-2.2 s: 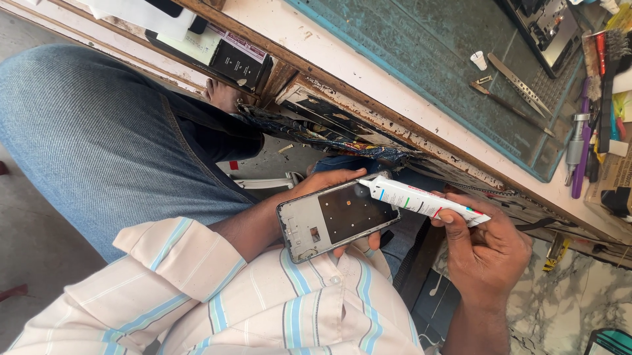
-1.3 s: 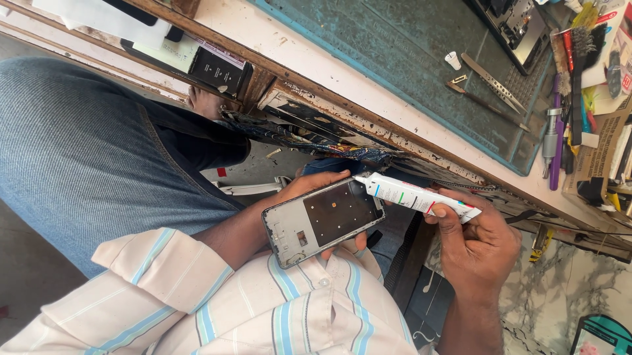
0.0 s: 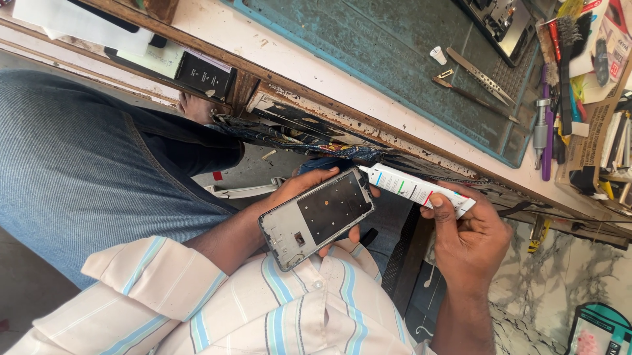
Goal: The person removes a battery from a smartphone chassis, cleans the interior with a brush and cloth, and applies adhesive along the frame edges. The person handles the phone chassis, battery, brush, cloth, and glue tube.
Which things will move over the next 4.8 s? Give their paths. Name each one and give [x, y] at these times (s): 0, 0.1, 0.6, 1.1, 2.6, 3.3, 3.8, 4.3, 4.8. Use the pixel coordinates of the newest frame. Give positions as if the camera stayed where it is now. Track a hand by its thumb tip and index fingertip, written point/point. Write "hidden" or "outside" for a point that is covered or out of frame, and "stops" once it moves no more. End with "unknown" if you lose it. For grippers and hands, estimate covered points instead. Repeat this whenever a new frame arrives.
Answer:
gray and black phone chassis: [317, 218] [316, 218] [317, 218] [319, 217] [311, 217] [313, 217] [325, 222] [343, 205] [342, 204]
white glue tube: [415, 189] [414, 189] [413, 189] [412, 190] [416, 198] [422, 199] [505, 163] [433, 164] [414, 167]
left hand: [333, 170]/[374, 193] [333, 169]/[375, 193] [333, 166]/[372, 186] [332, 165]/[366, 185] [328, 165]/[367, 204] [332, 165]/[372, 204] [312, 152]/[373, 149] [290, 177]/[355, 124] [298, 168]/[354, 149]
right hand: [435, 196]/[441, 184] [435, 196]/[439, 183] [434, 195]/[438, 183] [431, 200]/[437, 188] [440, 213]/[445, 197] [445, 215]/[452, 200] [533, 191]/[519, 172] [471, 187]/[470, 161] [435, 190]/[446, 165]

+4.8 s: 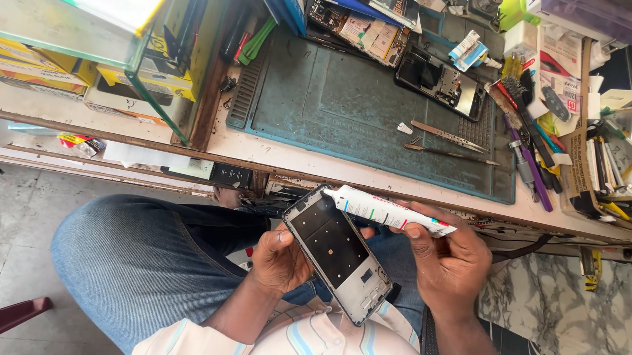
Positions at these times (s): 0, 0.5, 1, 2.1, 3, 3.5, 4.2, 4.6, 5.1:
gray and black phone chassis: [337, 254] [338, 257] [341, 258] [342, 258] [342, 254] [342, 251] [341, 246] [338, 242] [337, 240]
white glue tube: [389, 213] [388, 216] [390, 216] [392, 215] [398, 214] [397, 215] [388, 219] [387, 222] [391, 227]
left hand: [292, 231]/[341, 206] [293, 230]/[344, 207] [297, 230]/[346, 207] [301, 230]/[348, 211] [306, 235]/[342, 199] [310, 238]/[339, 196] [310, 240]/[329, 192] [309, 236]/[328, 188] [307, 233]/[327, 185]
right hand: [410, 229]/[416, 206] [409, 232]/[412, 212] [410, 230]/[414, 212] [413, 230]/[416, 211] [419, 228]/[422, 211] [417, 230]/[421, 211] [410, 237]/[414, 218] [408, 240]/[411, 221] [411, 244]/[415, 226]

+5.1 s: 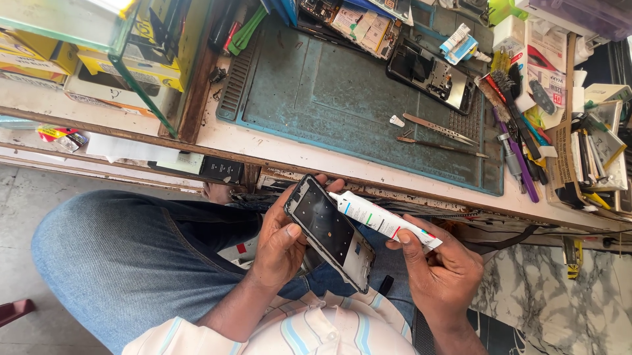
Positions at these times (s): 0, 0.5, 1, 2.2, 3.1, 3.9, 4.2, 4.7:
gray and black phone chassis: [330, 234] [330, 235] [328, 232] [323, 228] [322, 224] stops
white glue tube: [383, 220] [386, 226] [388, 230] [395, 238] [403, 245] [405, 247] [407, 248] [410, 252]
right hand: [403, 236]/[407, 218] [407, 242]/[410, 223] [409, 245]/[413, 228] [416, 252]/[419, 235] [423, 259]/[428, 241] [426, 261]/[428, 245] [427, 262]/[430, 247] [430, 265]/[433, 250]

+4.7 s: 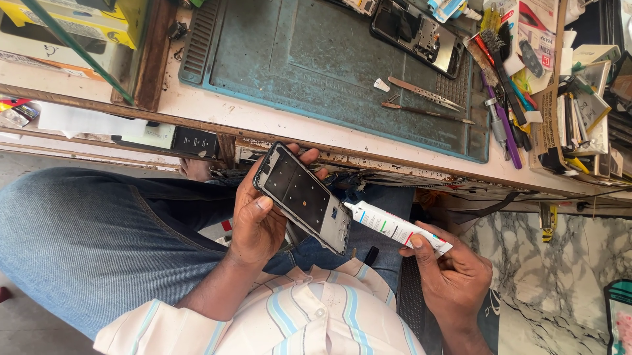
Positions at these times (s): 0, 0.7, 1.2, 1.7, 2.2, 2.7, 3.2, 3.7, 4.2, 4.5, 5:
gray and black phone chassis: [303, 199] [301, 197] [300, 196] [303, 200] [311, 213] [300, 201] [314, 195] [358, 201] [318, 230] [301, 226] [273, 213]
white glue tube: [396, 228] [400, 230] [402, 232] [399, 231] [397, 231] [410, 222] [422, 189] [467, 113] [379, 111] [361, 101] [380, 129]
left hand: [269, 201]/[291, 146] [268, 200]/[288, 146] [268, 202]/[287, 145] [281, 222]/[291, 153] [304, 251]/[307, 166] [279, 235]/[284, 153] [273, 223]/[276, 137] [347, 258]/[304, 148] [279, 163]/[331, 175] [271, 171]/[347, 191] [229, 166]/[306, 157]
right hand: [416, 240]/[419, 225] [420, 243]/[421, 227] [421, 244]/[422, 229] [418, 243]/[419, 229] [416, 242]/[415, 229] [436, 237]/[430, 225] [437, 202]/[419, 174] [492, 145]/[451, 116] [431, 123]/[381, 117] [410, 116]/[385, 105] [413, 153]/[399, 126]

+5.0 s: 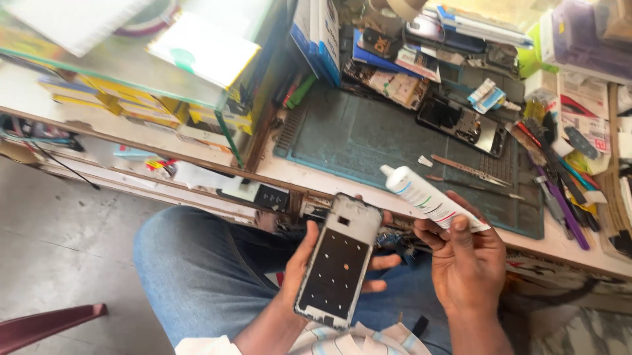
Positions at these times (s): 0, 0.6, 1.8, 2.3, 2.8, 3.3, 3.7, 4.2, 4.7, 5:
gray and black phone chassis: [338, 261] [344, 260] [348, 264] stops
white glue tube: [431, 199] [404, 225] [398, 229] [400, 229] [405, 231] [411, 234] [417, 236] [424, 238] stops
left hand: [308, 220]/[368, 218] [314, 225]/[372, 238] [318, 232]/[362, 225] [319, 232]/[362, 224] [319, 231]/[362, 225] [319, 232]/[361, 225] [319, 232]/[360, 224] [318, 232]/[360, 225] [326, 235]/[352, 215] [327, 236]/[351, 215]
right hand: [460, 221]/[448, 198] [420, 243]/[423, 221] [413, 247]/[415, 226] [412, 246]/[415, 225] [419, 244]/[419, 227] [426, 245]/[426, 230] [432, 245]/[431, 232] [440, 248]/[438, 234] [442, 249]/[441, 236] [443, 249]/[441, 238]

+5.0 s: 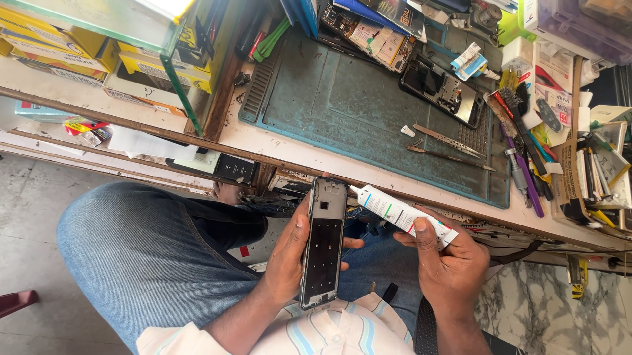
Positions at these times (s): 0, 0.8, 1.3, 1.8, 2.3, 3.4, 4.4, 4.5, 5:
gray and black phone chassis: [324, 244] [308, 244] [319, 248] [325, 253] [320, 252] [323, 246] [318, 240] [316, 240] [310, 234]
white glue tube: [402, 214] [438, 207] [400, 218] [393, 218] [392, 226] [381, 232] [419, 211] [423, 206] [440, 187]
left hand: [298, 215]/[322, 189] [286, 198]/[345, 194] [297, 209]/[354, 225] [301, 217]/[340, 205] [298, 209]/[356, 228] [297, 203]/[356, 218] [292, 197]/[342, 195] [291, 196]/[342, 195] [283, 192]/[331, 183]
right hand: [419, 224]/[416, 212] [463, 222]/[455, 209] [417, 233]/[418, 211] [410, 232]/[410, 212] [414, 241]/[410, 220] [399, 242]/[401, 224] [452, 226]/[438, 218] [457, 223]/[439, 216] [472, 208]/[446, 194]

